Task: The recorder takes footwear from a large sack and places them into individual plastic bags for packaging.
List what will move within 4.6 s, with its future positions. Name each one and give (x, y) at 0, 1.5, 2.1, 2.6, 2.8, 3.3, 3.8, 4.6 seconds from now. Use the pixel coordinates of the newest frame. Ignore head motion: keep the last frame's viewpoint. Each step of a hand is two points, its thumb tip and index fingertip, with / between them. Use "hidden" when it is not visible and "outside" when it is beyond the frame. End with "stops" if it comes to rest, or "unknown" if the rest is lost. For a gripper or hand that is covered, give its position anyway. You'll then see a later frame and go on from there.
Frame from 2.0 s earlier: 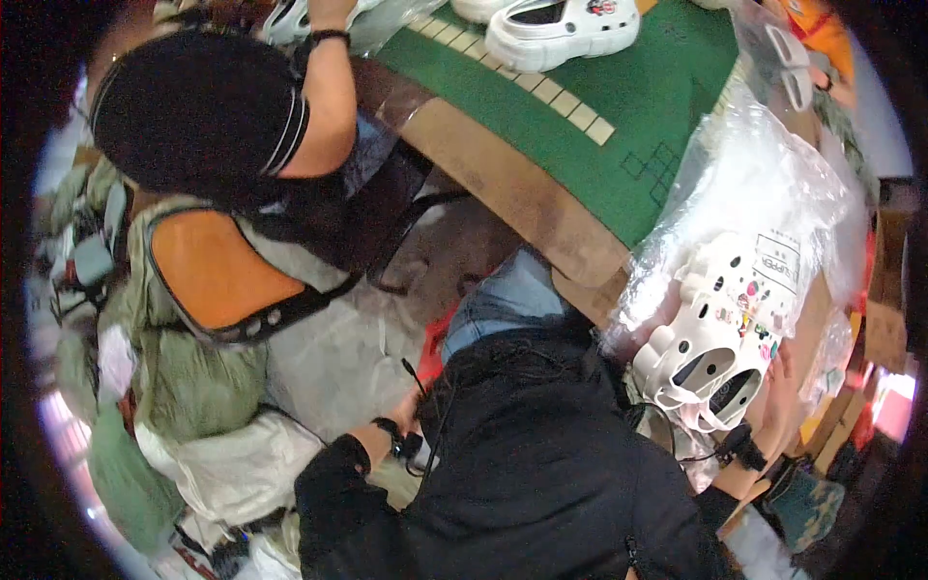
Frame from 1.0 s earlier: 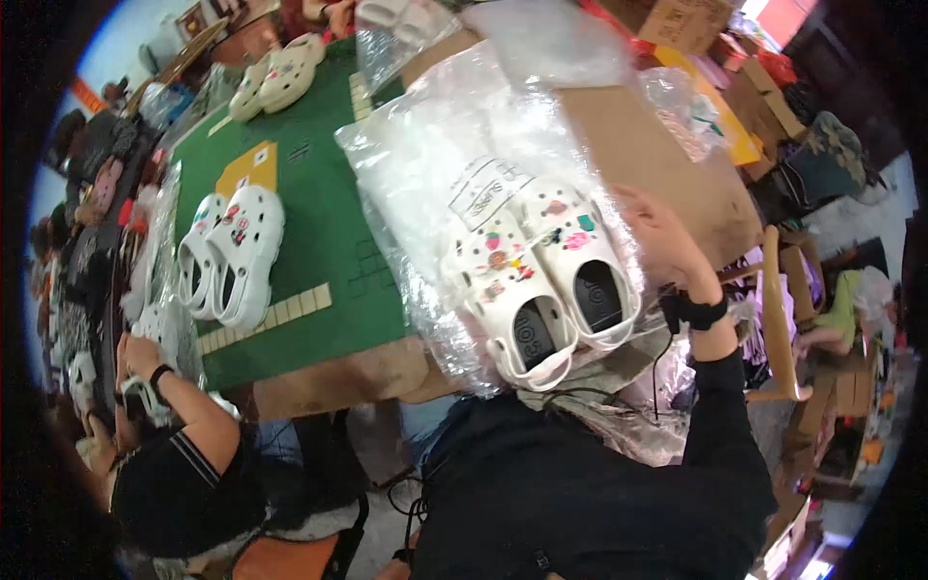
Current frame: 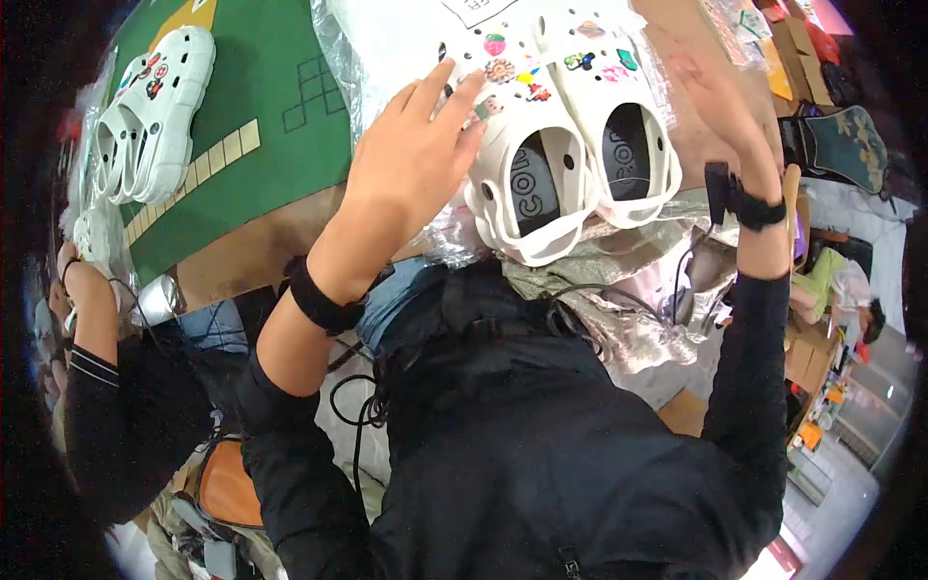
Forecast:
cream clog with strawberry and flower charms: (515, 138) (515, 138) (515, 138) (515, 138) (515, 138) (495, 144) (489, 105) (500, 79)
cream clog with pink and teal charms: (616, 109) (603, 165) (597, 130) (598, 106) (616, 100) (621, 110) stops
clear plastic bag with printed slipper label: (435, 22) (435, 22) (435, 22) outside outside outside outside outside
left hand: (476, 129)/(485, 75) (424, 125)/(421, 100) (411, 127)/(412, 76) (416, 132)/(409, 82) (419, 133)/(405, 89) (426, 138)/(415, 106) (429, 149)/(422, 101) (546, 128)/(559, 101)
right hand: (677, 66)/(662, 31) (600, 220)/(650, 127) (621, 151)/(641, 96) (627, 124)/(645, 83) (633, 171)/(664, 136) (531, 270)/(521, 250) (572, 219)/(551, 194) (635, 189)/(650, 150)

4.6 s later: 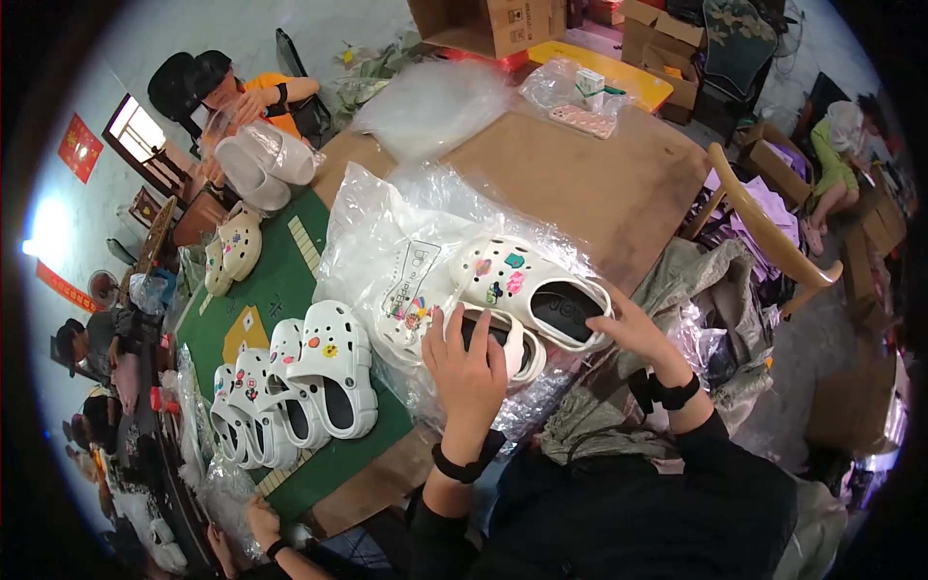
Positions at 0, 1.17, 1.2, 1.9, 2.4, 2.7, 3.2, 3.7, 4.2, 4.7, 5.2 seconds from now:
cream clog with strawberry and flower charms: (452, 328) (424, 349) (424, 349) (437, 354) (440, 348) (446, 336) (444, 328) (439, 325) (444, 322) (439, 310) (426, 306)
cream clog with pink and teal charms: (532, 290) (455, 284) (452, 285) (449, 300) (485, 268) (485, 268) (485, 268) (485, 268) (485, 268) (468, 285) (467, 283)
clear plastic bag with printed slipper label: (406, 268) (400, 281) (396, 282) (412, 294) (434, 268) (447, 267) (441, 266) (438, 266) (439, 278) (442, 283) (442, 286)
left hand: (491, 341)/(487, 321) (489, 348)/(477, 305) (488, 349)/(477, 306) (535, 416)/(488, 362) (485, 410)/(410, 385) (489, 405)/(430, 376) (452, 400)/(423, 370) (432, 388)/(428, 381) (431, 391)/(421, 385) (441, 390)/(445, 384) (459, 387)/(461, 395)
right hand: (589, 322)/(588, 282) (531, 338)/(528, 269) (531, 337)/(525, 267) (548, 332)/(517, 271) (532, 330)/(530, 308) (554, 308)/(550, 291) (498, 414)/(456, 407) (513, 391)/(480, 368) (512, 405)/(484, 361) (521, 381)/(486, 337) (491, 383)/(493, 376)

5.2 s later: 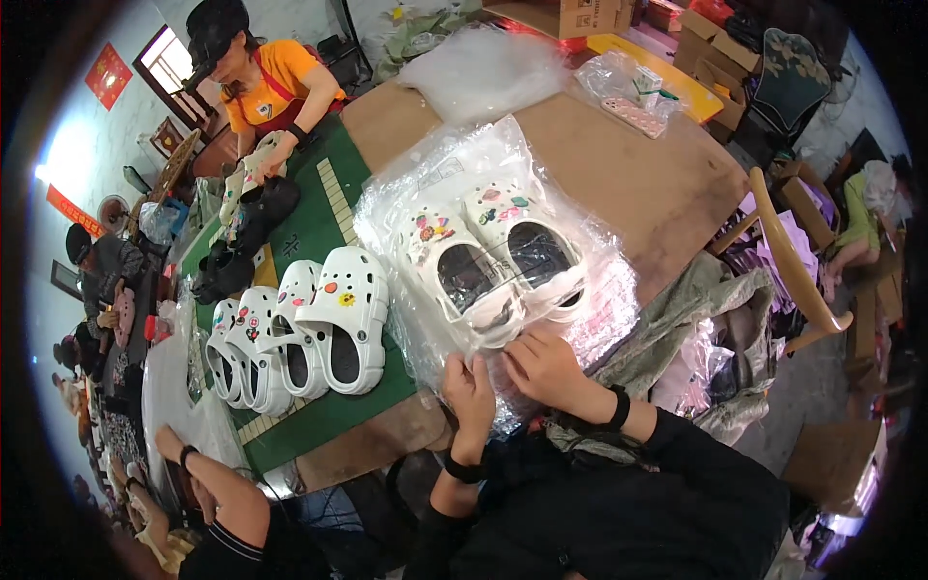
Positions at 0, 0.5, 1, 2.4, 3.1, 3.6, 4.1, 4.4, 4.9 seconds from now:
cream clog with strawberry and flower charms: (454, 270) (447, 254) (445, 252) (451, 252) (450, 252) (460, 256) (465, 255) (467, 255) (470, 269)
cream clog with pink and teal charms: (526, 246) (529, 243) (522, 241) (487, 225) (461, 242) (475, 247) (469, 255) (461, 267) (436, 291)
clear plastic bag with printed slipper label: (483, 249) (487, 247) (485, 247) (485, 247) (486, 251) (498, 253) (502, 255) (504, 256) (498, 263)
left hand: (473, 358)/(474, 367) (484, 371)/(477, 374) (480, 356)/(459, 346) (483, 359)/(455, 334) (470, 355)/(450, 330) (479, 346)/(453, 320) (480, 365)/(462, 314) (492, 363)/(470, 308) (531, 356)/(518, 303)
right hand: (508, 359)/(512, 352) (518, 359)/(509, 337) (583, 316)/(581, 258) (589, 274)/(598, 246) (618, 258)/(622, 248) (648, 244)/(651, 234) (646, 248)/(649, 236) (638, 264)/(620, 267) (625, 264)/(574, 294)

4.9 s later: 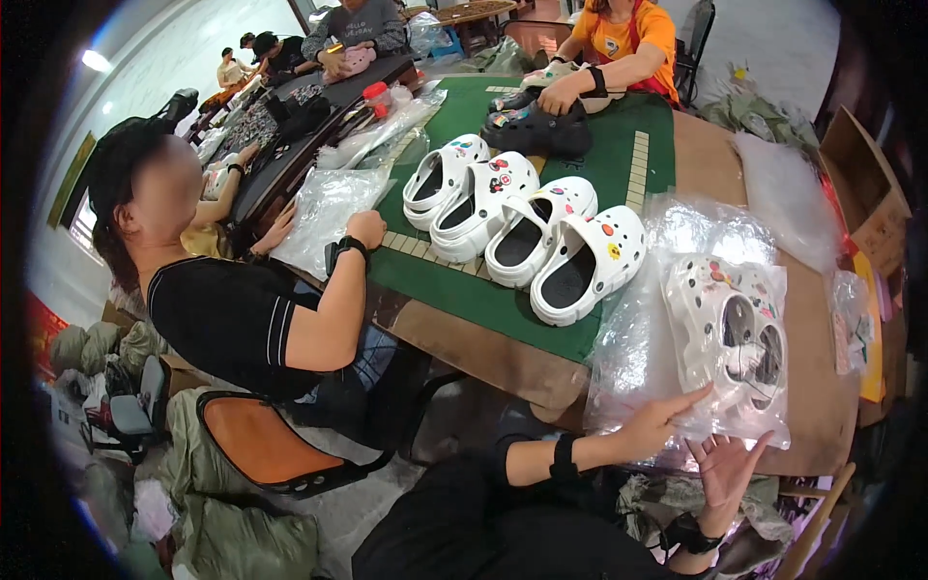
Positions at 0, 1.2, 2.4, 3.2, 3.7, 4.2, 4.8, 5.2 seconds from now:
cream clog with strawberry and flower charms: (710, 331) (790, 351) (791, 392) (795, 385) stops
cream clog with pink and teal charms: (763, 341) (832, 359) (827, 407) (828, 405) (835, 405) stops
clear plastic bag with printed slipper label: (732, 348) (801, 356) (802, 409) (805, 402) stops
left hand: (674, 425)/(709, 384) (649, 421)/(663, 396) (647, 432)/(668, 411) (658, 408)/(680, 379) unknown
right hand: (771, 431)/(729, 416) (762, 468)/(768, 449) (803, 446)/(785, 430) (802, 464)/(819, 469) (704, 414)/(717, 395) (685, 418)/(698, 393) (655, 417)/(670, 393) (656, 416)/(671, 393)

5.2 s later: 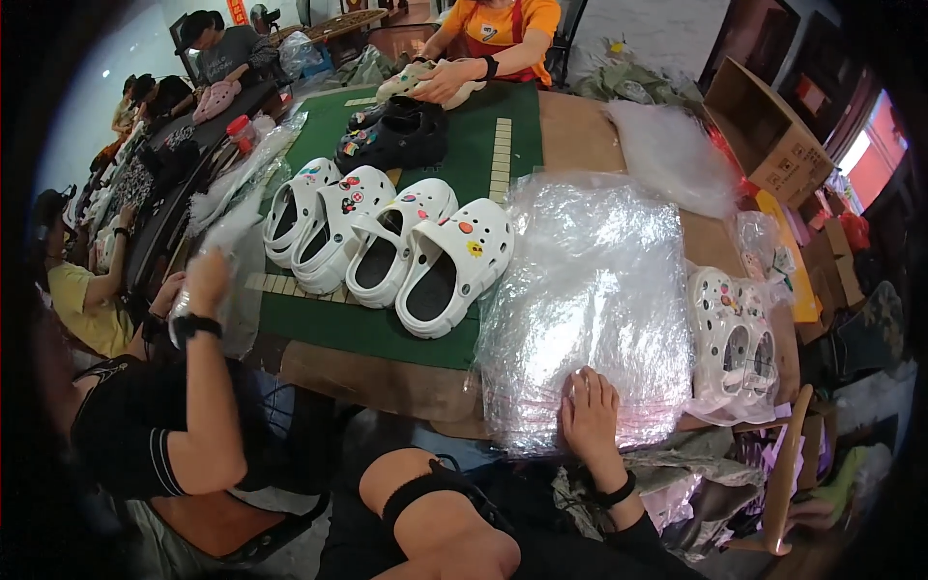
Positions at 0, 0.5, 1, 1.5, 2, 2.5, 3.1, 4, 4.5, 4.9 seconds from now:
cream clog with strawberry and flower charms: (721, 336) (721, 336) (721, 336) (712, 332) (710, 330) (708, 328) (711, 330) (735, 363) (794, 489) (765, 531)
cream clog with pink and teal charms: (758, 342) (758, 342) (758, 342) (796, 341) (775, 339) (762, 337) (754, 337) (765, 358) (755, 417) (739, 471)
clear plastic bag with printed slipper label: (735, 348) (735, 348) (735, 348) (728, 347) (728, 345) (727, 344) (729, 344) (744, 367) (796, 489) (757, 549)
large green woven sack: (670, 486) (670, 486) (670, 486) (670, 486) (670, 486) (670, 486) (670, 486) (670, 486) (670, 486) (708, 510)
right hand: (568, 401)/(576, 374) (564, 400)/(574, 375) (596, 413)/(609, 387) (725, 398)/(718, 398) (714, 396)/(704, 403) (710, 400)/(694, 409) (697, 398)/(682, 399) (793, 421)/(790, 415) unknown

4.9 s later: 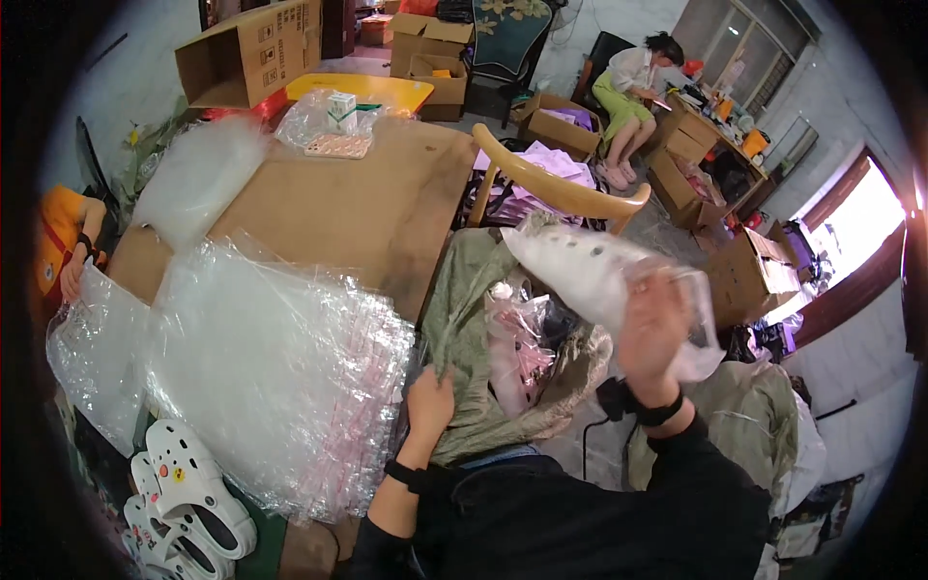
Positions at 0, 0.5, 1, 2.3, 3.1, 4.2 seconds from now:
cream clog with strawberry and flower charms: (587, 275) (489, 338) (479, 309) (491, 320) (491, 320) hidden
cream clog with pink and teal charms: (482, 289) (553, 356) (530, 308) (534, 306) (534, 306) hidden
clear plastic bag with printed slipper label: (609, 286) (522, 354) (504, 308) (513, 323) stops
left hand: (452, 372)/(439, 373) (397, 329)/(406, 315) (389, 346)/(397, 332) (389, 353)/(391, 344) (387, 348)/(376, 337) (462, 431)/(465, 393)
right hand: (661, 276)/(656, 272) (471, 418)/(471, 417) (407, 341)/(402, 336) (564, 345)/(574, 347) (673, 320)/(669, 326) (535, 300)/(538, 290)

